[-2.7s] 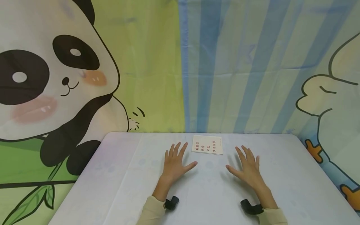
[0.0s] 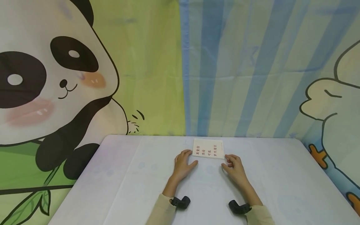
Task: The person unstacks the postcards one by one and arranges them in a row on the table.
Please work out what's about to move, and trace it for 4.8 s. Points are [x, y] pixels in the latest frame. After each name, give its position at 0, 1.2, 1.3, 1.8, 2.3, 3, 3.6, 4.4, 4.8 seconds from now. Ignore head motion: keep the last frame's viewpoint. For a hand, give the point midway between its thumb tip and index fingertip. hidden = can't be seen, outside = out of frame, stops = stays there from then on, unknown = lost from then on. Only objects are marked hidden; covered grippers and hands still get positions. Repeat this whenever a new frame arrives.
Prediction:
cream postcard with red characters: [208, 149] [209, 150] [209, 151] [210, 151] [209, 152] [211, 156] [217, 160] [229, 165] [236, 167]
left hand: [193, 157] [193, 156] [193, 156] [192, 157] [193, 156] [194, 160] [200, 166] [211, 171] [217, 173]
right hand: [224, 161] [224, 159] [225, 159] [226, 160] [225, 161] [227, 164] [235, 169] [247, 174] [255, 177]

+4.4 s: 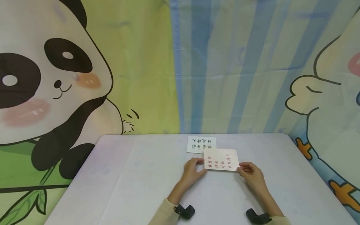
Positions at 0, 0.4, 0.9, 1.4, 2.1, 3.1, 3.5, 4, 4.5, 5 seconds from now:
cream postcard with red characters: [221, 159] [227, 161] [236, 163] [243, 165] [253, 167] [266, 168] stops
left hand: [204, 166] [210, 168] [218, 171] [225, 172] [235, 174] [248, 177] stops
right hand: [238, 168] [245, 170] [255, 171] [262, 173] [275, 175] [289, 177] stops

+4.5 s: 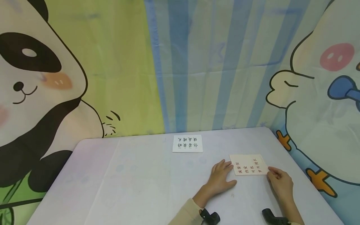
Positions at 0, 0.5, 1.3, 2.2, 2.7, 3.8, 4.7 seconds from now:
left hand: [234, 174] [233, 173] [222, 175] [192, 162] [178, 154] [173, 155] [174, 156]
right hand: [271, 172] [272, 170] [257, 162] [225, 158] [211, 159] [203, 155] [203, 156]

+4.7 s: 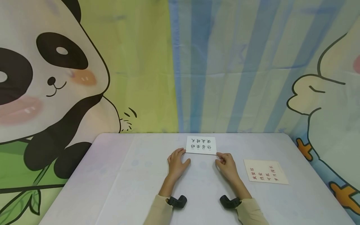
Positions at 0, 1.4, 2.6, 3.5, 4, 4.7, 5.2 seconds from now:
white postcard with large black calligraphy: [201, 145] [203, 147] [203, 152] [208, 159] [211, 163] [216, 166] [221, 169]
left hand: [186, 156] [186, 154] [188, 160] [191, 166] [193, 171] [198, 175] [203, 177]
right hand: [216, 158] [218, 156] [219, 162] [225, 170] [228, 175] [234, 178] [240, 181]

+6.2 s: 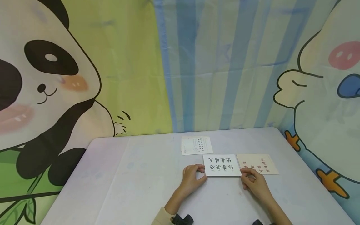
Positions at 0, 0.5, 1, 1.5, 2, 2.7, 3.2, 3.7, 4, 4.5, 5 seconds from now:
left hand: [205, 173] [205, 172] [205, 172] [205, 172] [205, 173] [202, 170] [194, 165] [185, 160] [181, 157] stops
right hand: [241, 175] [241, 174] [241, 174] [241, 174] [241, 174] [236, 167] [227, 164] [221, 161] [216, 160] [213, 154] [212, 156]

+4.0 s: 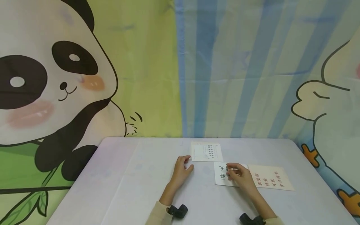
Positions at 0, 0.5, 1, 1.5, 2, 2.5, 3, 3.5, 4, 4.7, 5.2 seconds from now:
white postcard with small black text: [206, 152] [206, 152] [206, 152] [206, 152] [207, 152] [206, 151] [207, 152] [208, 155] [207, 156] [204, 161] [200, 164]
left hand: [190, 162] [190, 164] [191, 164] [192, 165] [192, 164] [191, 164] [191, 164] [191, 165] [191, 168] [188, 174] [183, 178]
right hand: [227, 168] [224, 162] [223, 164] [223, 164] [222, 163] [223, 162] [224, 160] [225, 162] [225, 165] [223, 169] [218, 173]

